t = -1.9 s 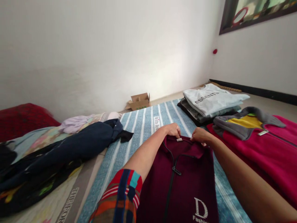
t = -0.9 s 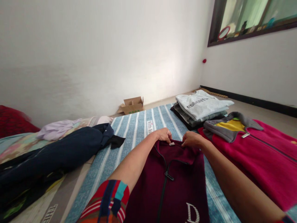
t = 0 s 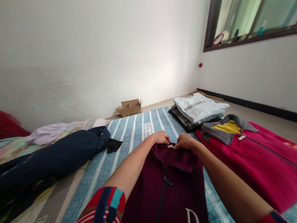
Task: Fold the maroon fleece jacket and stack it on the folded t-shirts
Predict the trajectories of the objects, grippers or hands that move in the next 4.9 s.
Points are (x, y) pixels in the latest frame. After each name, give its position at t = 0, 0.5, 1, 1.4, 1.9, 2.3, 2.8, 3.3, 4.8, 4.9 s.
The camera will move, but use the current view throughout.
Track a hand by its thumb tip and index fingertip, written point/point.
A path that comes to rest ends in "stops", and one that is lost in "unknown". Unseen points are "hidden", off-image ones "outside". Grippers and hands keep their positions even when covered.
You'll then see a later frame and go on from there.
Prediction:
maroon fleece jacket: (165, 198) (164, 198) (164, 198) (165, 198) (165, 198) (164, 202) (164, 202) (157, 200) (156, 196) (155, 195)
left hand: (168, 145)/(170, 145) (163, 146)/(165, 144) (163, 145)/(165, 144) (164, 144)/(165, 145) (153, 137)/(149, 142) (146, 158)/(143, 161) (151, 162)/(150, 163) (126, 167)/(128, 164) (123, 163)/(123, 164) (124, 163)/(123, 164)
right hand: (174, 150)/(178, 149) (175, 148)/(179, 149) (176, 147)/(180, 149) (179, 140)/(181, 148) (194, 155)/(199, 148) (196, 169)/(196, 165) (191, 173)/(189, 165) (174, 157)/(173, 148) (173, 161)/(173, 161) (173, 161)/(173, 159)

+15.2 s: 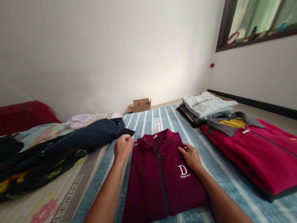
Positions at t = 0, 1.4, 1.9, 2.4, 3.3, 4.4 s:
left hand: (134, 138)/(134, 138) (176, 141)/(171, 139) (175, 142)/(171, 140) (175, 143)/(171, 141) (174, 148)/(172, 144) (172, 132)/(171, 134)
right hand: (179, 147)/(179, 146) (179, 144)/(180, 142) (180, 143)/(181, 141) (181, 144)/(181, 142) (175, 146)/(171, 138) (171, 148)/(172, 136)

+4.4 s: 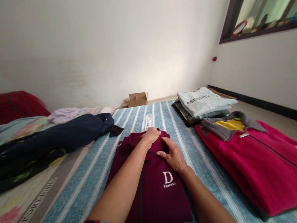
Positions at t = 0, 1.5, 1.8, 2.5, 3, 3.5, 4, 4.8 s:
maroon fleece jacket: (145, 176) (144, 183) (144, 184) (145, 183) (145, 184) (145, 184) (144, 181) (144, 180)
left hand: (161, 133)/(160, 136) (120, 153)/(129, 149) (125, 153)/(128, 154) (131, 157)/(127, 157) (134, 159)/(129, 159) (128, 163)/(141, 154) (135, 161)/(136, 157) (137, 158)/(135, 157)

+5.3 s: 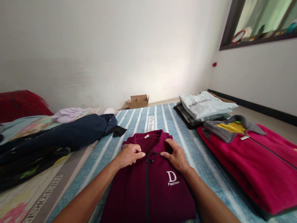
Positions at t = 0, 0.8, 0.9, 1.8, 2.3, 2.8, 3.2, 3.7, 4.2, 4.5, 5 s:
maroon fleece jacket: (148, 175) (149, 181) (149, 182) (148, 184) (148, 184) (148, 182) (147, 180) (147, 172) (179, 164) (244, 148) (280, 142)
left hand: (145, 154)/(139, 157) (138, 153)/(137, 148) (134, 153)/(134, 147) (152, 206)/(152, 186) (119, 183)/(119, 173) (122, 159)/(122, 164) (127, 158)/(129, 160) (128, 153)/(129, 146) (147, 139)/(146, 130) (190, 121)/(186, 116) (225, 120)/(217, 118)
right hand: (161, 153)/(164, 140) (162, 155)/(164, 143) (162, 156)/(164, 143) (165, 163)/(162, 160) (177, 157)/(178, 153) (172, 154)/(174, 161) (168, 157)/(169, 162) (169, 158)/(168, 150) (203, 143)/(197, 133) (256, 124)/(241, 116) (291, 122)/(276, 118)

